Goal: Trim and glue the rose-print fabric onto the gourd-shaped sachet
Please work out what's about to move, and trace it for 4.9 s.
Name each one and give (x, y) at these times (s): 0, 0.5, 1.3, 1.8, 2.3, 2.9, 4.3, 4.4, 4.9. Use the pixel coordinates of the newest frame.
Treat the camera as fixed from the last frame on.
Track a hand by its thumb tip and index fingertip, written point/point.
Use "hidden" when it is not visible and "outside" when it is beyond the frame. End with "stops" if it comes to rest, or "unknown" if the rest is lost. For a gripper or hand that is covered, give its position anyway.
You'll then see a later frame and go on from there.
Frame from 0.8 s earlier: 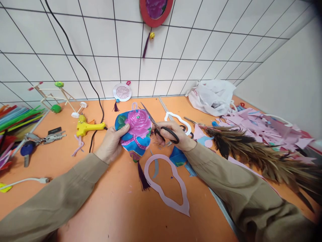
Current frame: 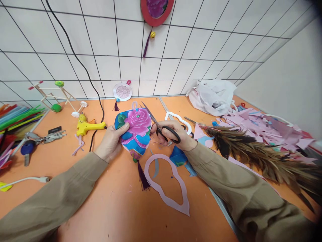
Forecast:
black-handled scissors: (159, 126) (158, 126) (159, 126) (159, 126) (163, 128) (165, 129) (168, 132) stops
left hand: (133, 123)/(132, 123) (133, 124)/(132, 124) (133, 124)/(132, 124) (131, 123)/(131, 121) (130, 123)/(129, 123) (129, 124)/(128, 123) (130, 128)/(127, 130) (131, 129)/(129, 130) (131, 130)/(128, 133)
right hand: (162, 130)/(153, 134) (162, 132)/(153, 135) (160, 132)/(153, 134) (160, 132)/(155, 134) (161, 135)/(159, 135) (163, 138)/(162, 137) (170, 142)/(168, 141) (170, 141)/(166, 140) (169, 139)/(164, 141)

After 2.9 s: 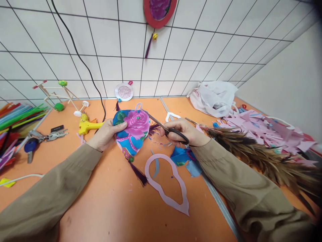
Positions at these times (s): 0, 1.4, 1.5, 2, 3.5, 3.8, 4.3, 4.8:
blue rose-print sachet with tassel: (132, 130) (133, 134) (134, 134) (134, 135) (134, 128) (133, 124) (138, 127) (142, 131)
black-handled scissors: (166, 129) (168, 132) (168, 132) (167, 132) (165, 115) (165, 112) (169, 111) (170, 112)
left hand: (131, 124)/(129, 122) (132, 128)/(129, 130) (132, 129)/(130, 130) (133, 130)/(129, 133) (132, 122)/(131, 120) (131, 120)/(129, 122) (136, 122)/(132, 122) (140, 126)/(138, 124)
right hand: (164, 138)/(163, 137) (171, 142)/(169, 141) (170, 141)/(167, 140) (170, 139)/(165, 140) (161, 123)/(157, 117) (159, 123)/(156, 115) (160, 123)/(157, 113) (157, 129)/(157, 113)

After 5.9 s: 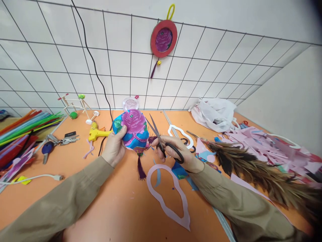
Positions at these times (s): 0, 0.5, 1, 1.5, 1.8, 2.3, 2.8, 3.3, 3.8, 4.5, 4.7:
blue rose-print sachet with tassel: (133, 129) (131, 128) (137, 134) (139, 134) (139, 134) (139, 135) (139, 134) (138, 134) (137, 132) (136, 133) (141, 138)
black-handled scissors: (159, 138) (159, 138) (161, 138) (162, 139) (162, 139) (161, 138) (161, 138) (161, 139) (162, 139) (168, 130) (171, 126)
left hand: (129, 124)/(128, 120) (127, 123)/(127, 118) (135, 128)/(135, 126) (137, 130)/(135, 129) (137, 130)/(135, 128) (136, 130)/(135, 130) (136, 130)/(135, 129) (136, 129)/(134, 127) (134, 127)/(133, 126) (135, 128)/(134, 126) (139, 132)/(138, 130)
right hand: (165, 149)/(153, 148) (166, 148)/(153, 149) (168, 147)/(155, 147) (167, 146)/(156, 147) (165, 145)/(156, 147) (163, 145)/(156, 147) (163, 145)/(156, 147) (163, 146)/(156, 147) (163, 146)/(157, 146) (166, 139)/(161, 136) (162, 137)/(162, 128)

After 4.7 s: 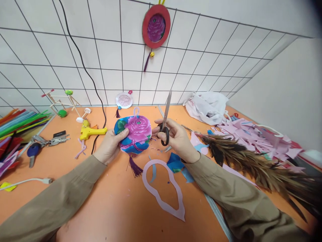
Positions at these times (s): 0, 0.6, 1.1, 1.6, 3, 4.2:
blue rose-print sachet with tassel: (134, 134) (143, 141) (142, 141) (142, 142) (127, 128) (135, 135)
black-handled scissors: (165, 122) (164, 123) (162, 124) (163, 125) (159, 132) (160, 133)
left hand: (132, 129)/(132, 127) (140, 137)/(139, 140) (140, 137)/(140, 139) (141, 138)/(141, 138) (124, 123)/(122, 122) (133, 130)/(132, 128)
right hand: (156, 133)/(156, 124) (152, 138)/(154, 126) (150, 140)/(152, 127) (150, 140)/(153, 127) (164, 138)/(157, 142) (162, 137)/(156, 141)

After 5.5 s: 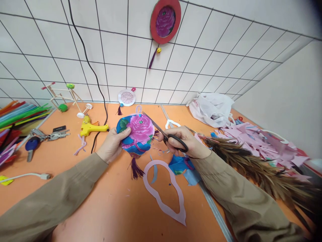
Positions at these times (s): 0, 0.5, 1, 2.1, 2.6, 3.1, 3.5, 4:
blue rose-print sachet with tassel: (137, 134) (136, 135) (144, 144) (141, 138) (149, 148) (151, 149) (154, 140) (153, 139)
black-handled scissors: (165, 135) (163, 125) (169, 122) (172, 125) (170, 125) (170, 124) (178, 119) (176, 119)
left hand: (135, 128)/(134, 126) (135, 128)/(134, 125) (143, 137)/(141, 140) (140, 133)/(138, 134) (150, 142)/(146, 149) (152, 145)/(150, 152) (134, 127)/(142, 147) (151, 148)/(148, 149)
right hand: (167, 139)/(159, 143) (158, 136)/(156, 125) (160, 132)/(161, 121) (175, 134)/(165, 133) (159, 136)/(162, 125) (158, 136)/(162, 128) (165, 129)/(170, 121) (165, 128)/(169, 122)

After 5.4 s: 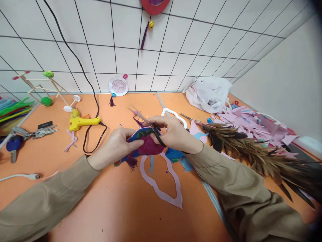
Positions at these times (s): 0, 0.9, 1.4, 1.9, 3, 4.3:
blue rose-print sachet with tassel: (143, 143) (143, 126) (138, 129) (135, 130) (138, 129) (115, 111)
black-handled scissors: (150, 126) (165, 110) (162, 112) (161, 115) (162, 113) (155, 122)
left hand: (143, 142)/(138, 146) (137, 130)/(141, 117) (133, 127)/(133, 128) (128, 119)/(128, 116) (136, 130)/(136, 124) (118, 113)/(112, 109)
right hand: (152, 135)/(143, 129) (152, 123)/(155, 112) (150, 125)/(153, 115) (149, 126)/(153, 117) (149, 126)/(153, 116) (157, 127)/(149, 134)

